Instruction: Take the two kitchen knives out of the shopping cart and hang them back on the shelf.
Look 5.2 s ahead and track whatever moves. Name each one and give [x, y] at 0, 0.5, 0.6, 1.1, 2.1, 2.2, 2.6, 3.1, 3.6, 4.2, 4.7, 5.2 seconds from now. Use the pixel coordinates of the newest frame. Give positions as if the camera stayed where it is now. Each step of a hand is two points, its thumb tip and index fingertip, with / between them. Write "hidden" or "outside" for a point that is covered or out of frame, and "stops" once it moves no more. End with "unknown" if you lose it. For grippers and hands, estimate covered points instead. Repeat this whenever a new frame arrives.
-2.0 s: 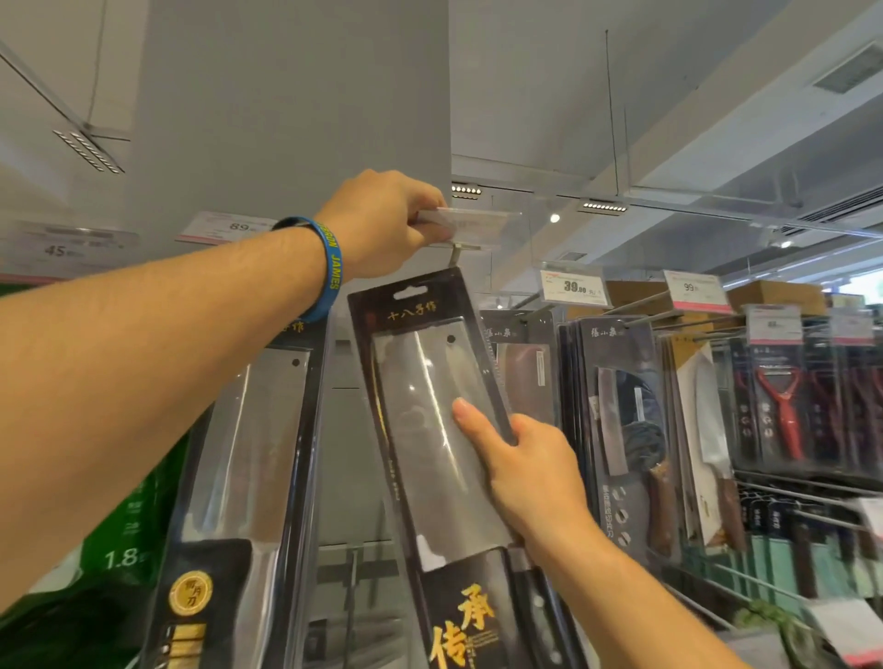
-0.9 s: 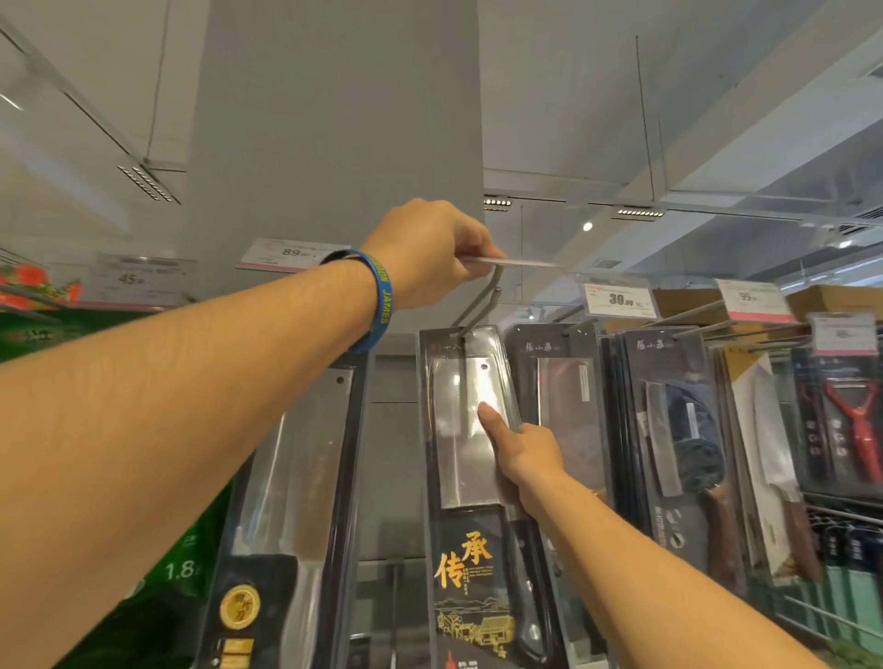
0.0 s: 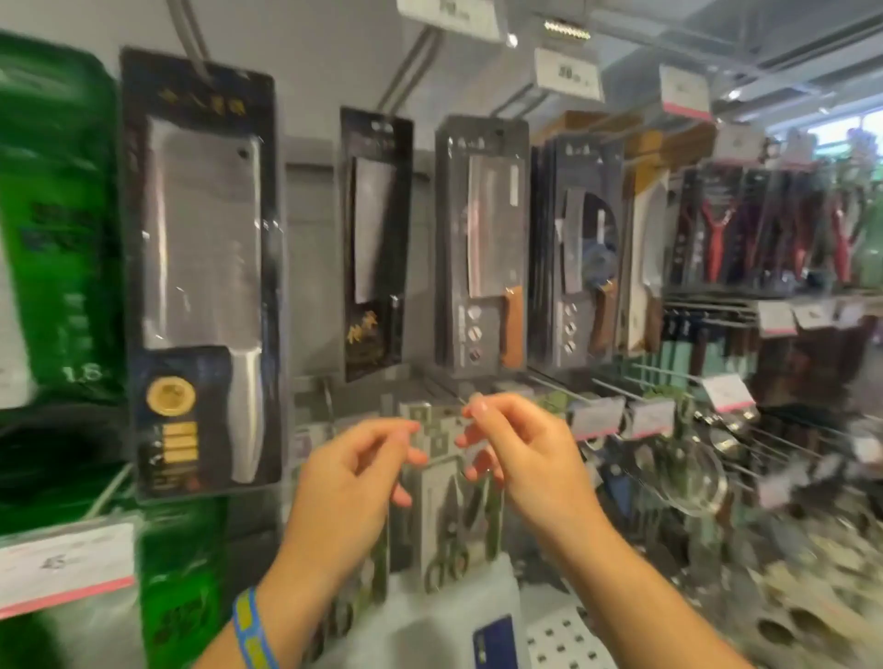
left hand: [399, 433]/[417, 430] outside outside outside unknown
right hand: [474, 406]/[464, 426] outside outside unknown

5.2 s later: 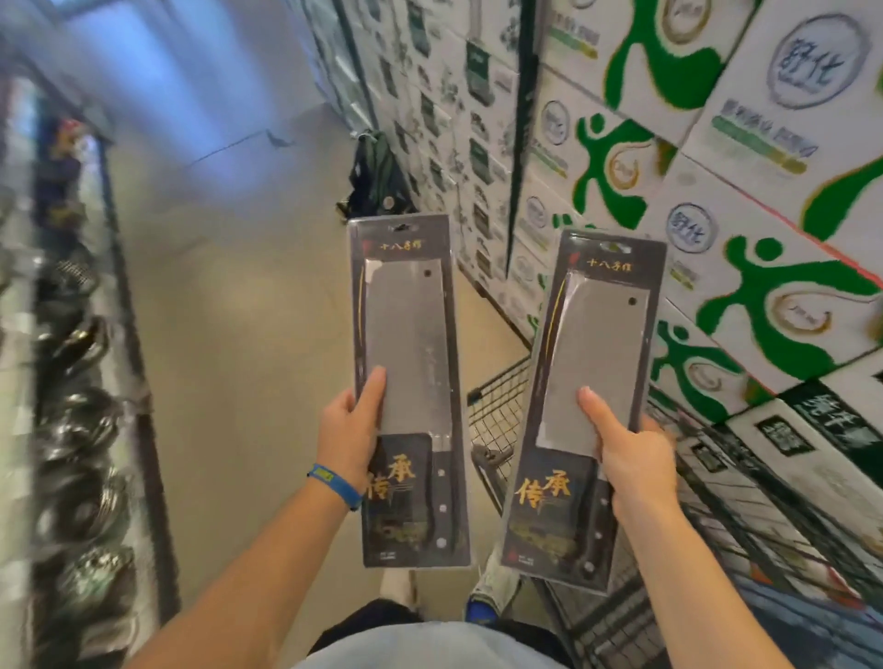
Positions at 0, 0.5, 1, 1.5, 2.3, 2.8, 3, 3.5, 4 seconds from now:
black-handled cleaver in black and gold pack: [408, 390] [169, 551] hidden hidden hidden hidden hidden hidden hidden
black-handled cleaver in black and gold pack: [585, 410] [380, 447] outside hidden hidden hidden hidden hidden hidden
left hand: [388, 369]/[386, 403] [51, 654]/[93, 633] unknown
right hand: [588, 393]/[598, 405] [318, 474]/[369, 484] unknown

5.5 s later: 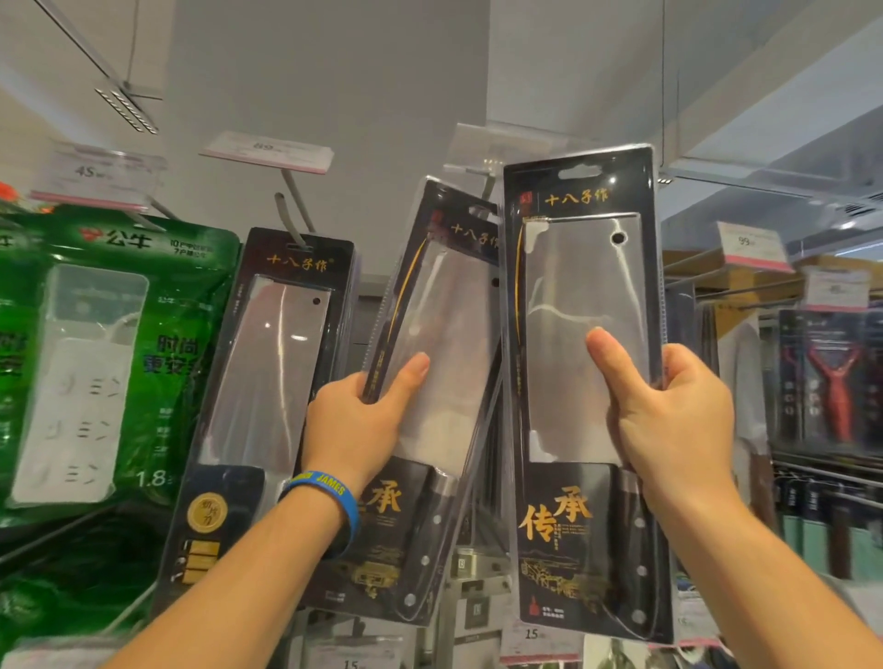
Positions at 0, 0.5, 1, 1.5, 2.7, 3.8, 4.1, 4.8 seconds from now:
black-handled cleaver in black and gold pack: [586, 393] [559, 439] [556, 443] [494, 437] [500, 437] [511, 454] [497, 433] [499, 435]
79.00 price tag in clear flip holder: [504, 146] [504, 146] [504, 146] [510, 168] [503, 180] [505, 182] [504, 187] [501, 190]
left hand: [425, 357]/[374, 417] [432, 359]/[411, 407] [445, 240]/[417, 174] [471, 155]/[468, 150] [469, 169]/[466, 152] [472, 170]/[468, 153] [471, 176]/[468, 154] [463, 181]/[465, 158]
right hand: [603, 332]/[646, 398] [570, 359]/[618, 421] [559, 373]/[583, 418] [499, 365]/[553, 420] [512, 356]/[565, 416] [528, 376]/[572, 436] [511, 353]/[554, 410] [517, 343]/[544, 406]

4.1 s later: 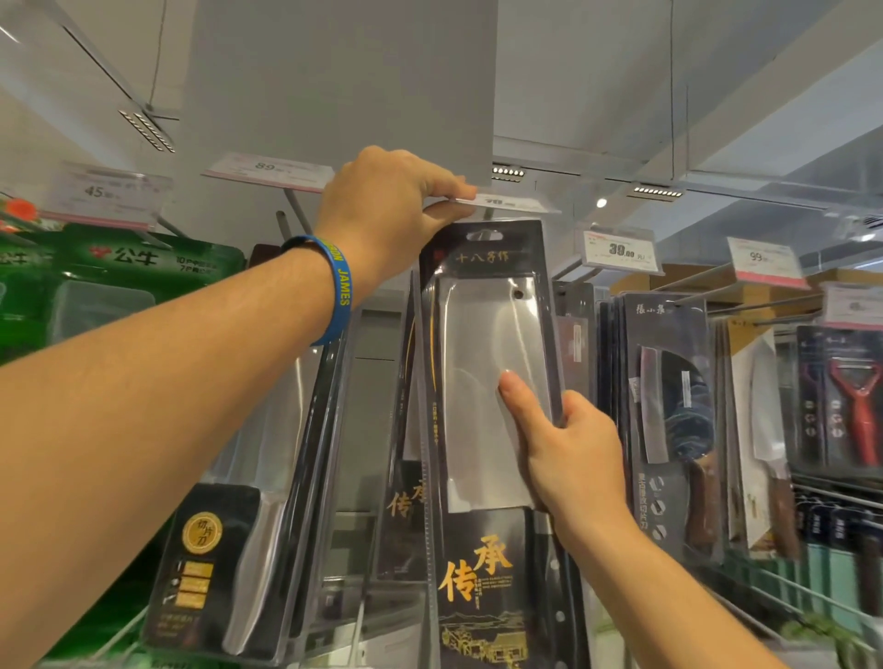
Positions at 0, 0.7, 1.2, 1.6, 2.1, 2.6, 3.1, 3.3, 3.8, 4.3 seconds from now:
black-handled cleaver in black and gold pack: [497, 455] [500, 457] [469, 431] [453, 429] [447, 416] stops
steel-handled cleaver pack with gold seal: [248, 466] [248, 466] [248, 466] [248, 466] [248, 466] [266, 438] [279, 430] [282, 433] [273, 434] [260, 438]
79.00 price tag in clear flip holder: [505, 203] [501, 206] [503, 208] [502, 209] [487, 206] stops
left hand: [470, 192]/[468, 170] [462, 198]/[465, 175] [466, 201]/[466, 175] [458, 232]/[473, 196] [290, 329]/[289, 299] [236, 367]/[196, 375] [284, 368]/[219, 389] [287, 369]/[217, 386] [224, 310]/[241, 371] [181, 306]/[240, 366]
right hand: [512, 372]/[557, 431] [517, 362]/[547, 426] [470, 372]/[499, 398] [459, 379]/[495, 397] [436, 356]/[454, 340] [317, 401]/[341, 362] [292, 401]/[324, 351] [293, 395]/[319, 351] [349, 366]/[343, 348] [364, 360]/[351, 345]

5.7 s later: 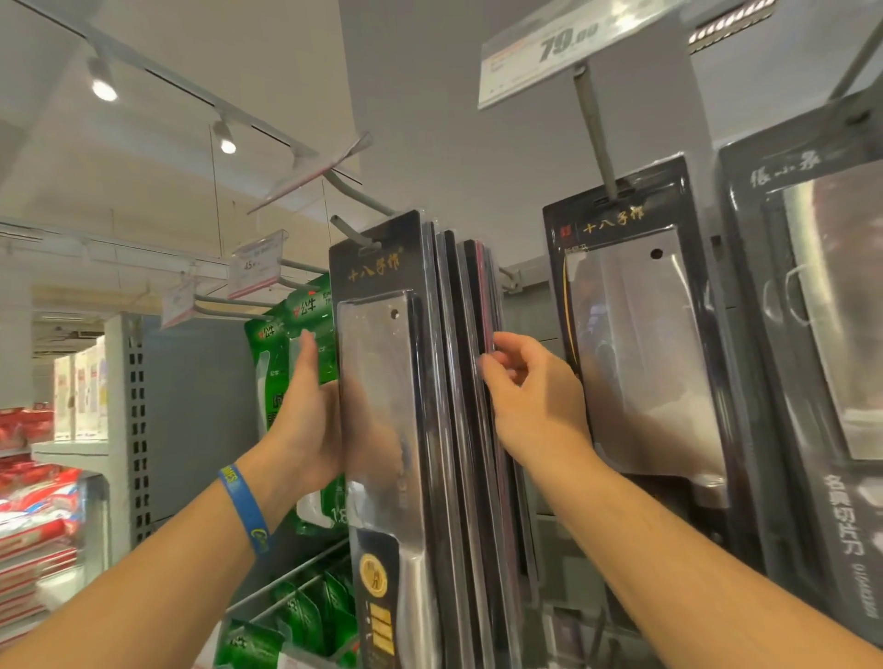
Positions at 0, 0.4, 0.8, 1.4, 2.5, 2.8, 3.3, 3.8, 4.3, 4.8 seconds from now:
steel-handled cleaver pack with gold seal: [389, 462] [390, 459] [386, 454] [393, 449] [389, 452] [384, 450] [385, 446] [386, 451] [416, 429] [416, 429]
left hand: [307, 329]/[398, 376] [302, 327]/[393, 369] [313, 317]/[393, 366] [319, 312]/[391, 346] [306, 310]/[387, 333] [341, 311]/[385, 325] [349, 309]/[387, 321] [338, 316]/[345, 304] [425, 301]/[449, 314] [600, 250]/[607, 272]
right hand: [489, 350]/[488, 330] [482, 351]/[475, 341] [512, 339]/[505, 327] [496, 344]/[476, 364] [467, 316]/[482, 266] [430, 324]/[461, 276] [427, 321]/[463, 263] [444, 320]/[476, 260] [573, 308]/[586, 268] [629, 322]/[717, 257]

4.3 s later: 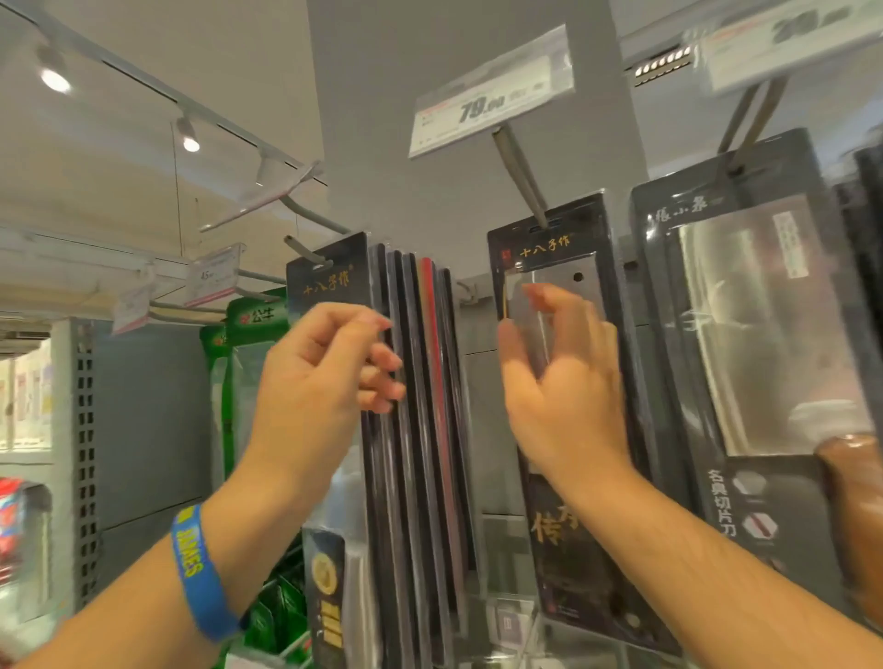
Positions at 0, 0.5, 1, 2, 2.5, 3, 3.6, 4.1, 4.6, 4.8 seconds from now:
black-handled cleaver in black and gold pack: [579, 421] [571, 414] [572, 424] [542, 423] [575, 418] [556, 420] [555, 422] [545, 429] stops
left hand: [370, 319]/[391, 330] [531, 274]/[542, 292] [558, 278]/[536, 297] [472, 279]/[482, 293] [687, 342]/[485, 213] [652, 351]/[479, 230] [659, 354]/[482, 233] [667, 345]/[479, 234] stops
right hand: [504, 326]/[516, 290] [557, 338]/[635, 281] [557, 343]/[635, 266] [656, 292]/[646, 268] [616, 333]/[608, 319] [639, 303]/[603, 301] [587, 332]/[574, 329] [605, 305]/[583, 289] [603, 311]/[575, 298] [603, 304]/[573, 293]

